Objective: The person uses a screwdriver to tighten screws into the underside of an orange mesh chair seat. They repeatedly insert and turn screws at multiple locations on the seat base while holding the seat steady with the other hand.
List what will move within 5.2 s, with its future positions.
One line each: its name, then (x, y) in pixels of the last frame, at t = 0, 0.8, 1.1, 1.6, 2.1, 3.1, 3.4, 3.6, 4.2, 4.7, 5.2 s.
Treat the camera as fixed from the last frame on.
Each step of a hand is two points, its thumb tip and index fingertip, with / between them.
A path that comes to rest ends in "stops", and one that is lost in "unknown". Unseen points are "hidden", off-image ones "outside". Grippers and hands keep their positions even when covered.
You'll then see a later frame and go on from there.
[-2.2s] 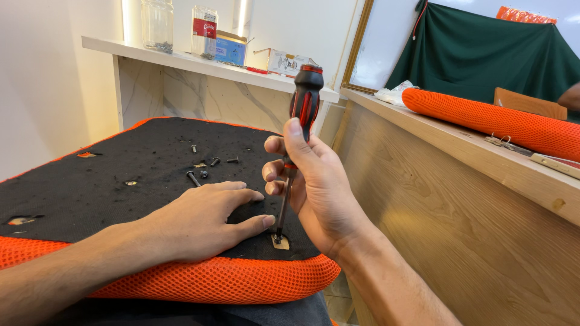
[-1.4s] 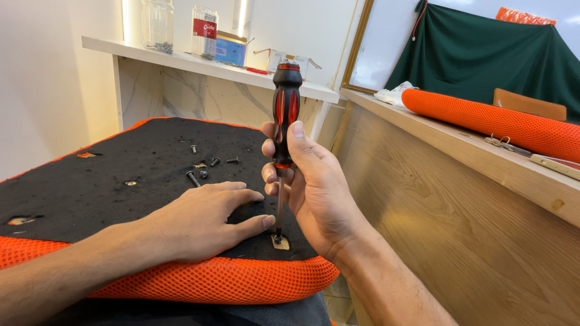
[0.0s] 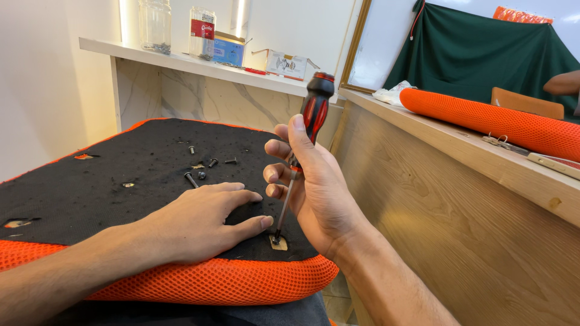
red and black screwdriver: (300, 154) (294, 153) (283, 152) (281, 152) (284, 151) (285, 151) (297, 153) (289, 154) (280, 154) (279, 157) (293, 155)
left hand: (271, 226)/(256, 201) (270, 226)/(257, 201) (270, 225)/(257, 202) (271, 224)/(256, 201) (270, 225)/(255, 202) (272, 236)/(276, 213) (271, 246)/(272, 233) (271, 243)/(273, 232) (268, 242)/(271, 232) (268, 241)/(271, 232) (267, 236)/(272, 227)
right hand: (305, 119)/(277, 133) (314, 114)/(271, 127) (300, 127)/(267, 131) (294, 125)/(266, 134) (303, 123)/(266, 132) (303, 122)/(266, 127) (298, 123)/(280, 136) (309, 118)/(265, 129) (293, 125)/(261, 136) (296, 123)/(261, 127) (308, 126)/(278, 127)

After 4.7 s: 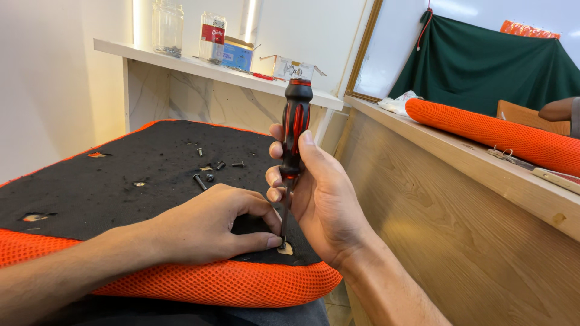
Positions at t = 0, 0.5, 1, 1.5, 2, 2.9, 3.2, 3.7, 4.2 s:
red and black screwdriver: (291, 162) (304, 160) (301, 160) (302, 162) (307, 165) (311, 164) (313, 165) (319, 169) (302, 162)
left hand: (276, 245)/(279, 236) (276, 240)/(280, 231) (276, 240)/(277, 233) (274, 242)/(277, 236) (274, 243)/(277, 235) (277, 241)/(278, 234) (277, 242)/(277, 233) (276, 242)/(278, 234) (274, 234)/(278, 212)
right hand: (309, 129)/(273, 132) (320, 132)/(290, 132) (319, 134)/(288, 135) (321, 133)/(287, 136) (333, 129)/(288, 135) (306, 138)/(303, 142) (341, 133)/(297, 131) (341, 130)/(308, 137) (317, 136)/(292, 138)

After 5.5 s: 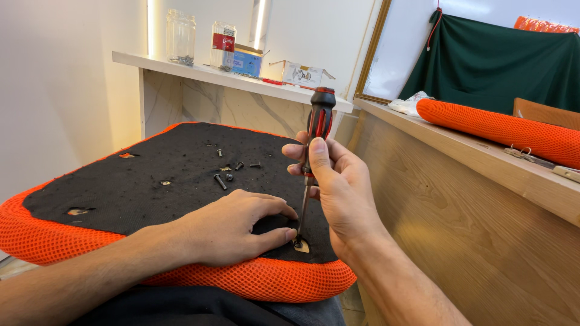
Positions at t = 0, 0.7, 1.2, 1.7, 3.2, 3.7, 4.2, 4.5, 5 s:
red and black screwdriver: (311, 166) (320, 168) (307, 165) (302, 166) (309, 166) (338, 180) (327, 197) (313, 194) (319, 196)
left hand: (292, 236)/(296, 221) (292, 235)/(295, 220) (292, 236)/(297, 224) (294, 234)/(294, 221) (294, 236)/(297, 221) (295, 235)/(300, 208) (190, 155)/(173, 123) (174, 176)/(165, 149) (146, 164)/(107, 155)
right hand: (316, 138)/(299, 139) (334, 140)/(309, 140) (300, 142)/(287, 146) (315, 146)/(281, 147) (307, 145)/(293, 147) (369, 164)/(340, 158) (345, 176)/(324, 179) (306, 170)/(299, 181) (306, 178)/(316, 189)

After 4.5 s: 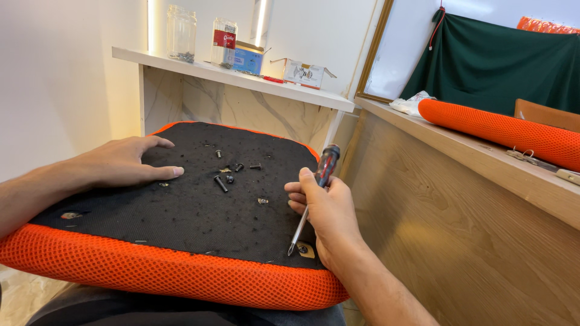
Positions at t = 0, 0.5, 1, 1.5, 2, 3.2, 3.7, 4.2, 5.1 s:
red and black screwdriver: (315, 193) (321, 195) (344, 209) (370, 207) (344, 173) (330, 159) (321, 155) (307, 149) (307, 147)
orange mesh chair seat with black underside: (205, 197) (205, 199) (215, 202) (225, 207) (218, 202) stops
small dark screw: (262, 201) (262, 201) (262, 201) (262, 201) (262, 201) (262, 201) (276, 204) stops
left hand: (175, 174)/(165, 146) (146, 162)/(107, 152) (155, 164)/(123, 159) (165, 176)/(137, 155) (248, 224)/(264, 201) (265, 223)/(277, 208) (262, 223)/(276, 207) (262, 218)/(269, 202) (261, 221)/(269, 203)
right hand: (308, 168)/(301, 180) (308, 176)/(317, 188) (333, 188)/(327, 202) (360, 176)/(349, 191) (358, 152)/(344, 151) (342, 147)/(339, 140) (327, 141)/(321, 134) (321, 134)/(304, 127) (322, 135)/(297, 133)

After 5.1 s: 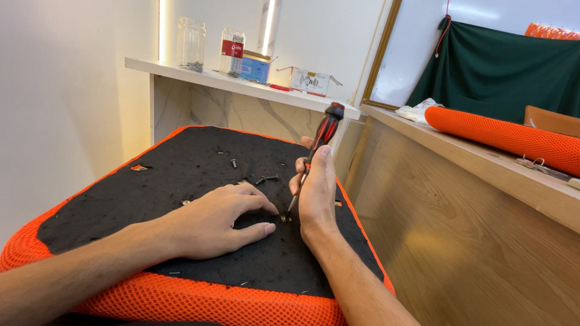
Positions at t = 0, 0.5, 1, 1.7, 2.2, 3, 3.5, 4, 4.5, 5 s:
red and black screwdriver: (313, 158) (317, 161) (320, 162) (307, 156) (310, 158) (323, 164) (322, 163) (321, 163) (320, 164) (313, 161)
right hand: (328, 146)/(303, 144) (333, 149)/(312, 144) (325, 144)/(319, 149) (324, 133)/(301, 132) (332, 139)/(300, 135) (324, 141)/(313, 150) (318, 143)/(319, 148) (326, 143)/(316, 150) (327, 144)/(315, 146) (330, 144)/(307, 145)

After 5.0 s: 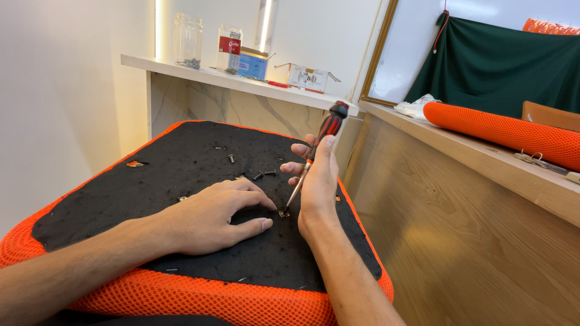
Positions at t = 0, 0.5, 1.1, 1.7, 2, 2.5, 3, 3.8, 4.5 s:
right hand: (330, 139)/(307, 140) (335, 141)/(311, 137) (312, 133)/(308, 139) (298, 137)/(303, 138) (320, 134)/(294, 131) (315, 136)/(297, 136) (317, 135)/(298, 137) (316, 138)/(300, 137) (312, 132)/(303, 138)

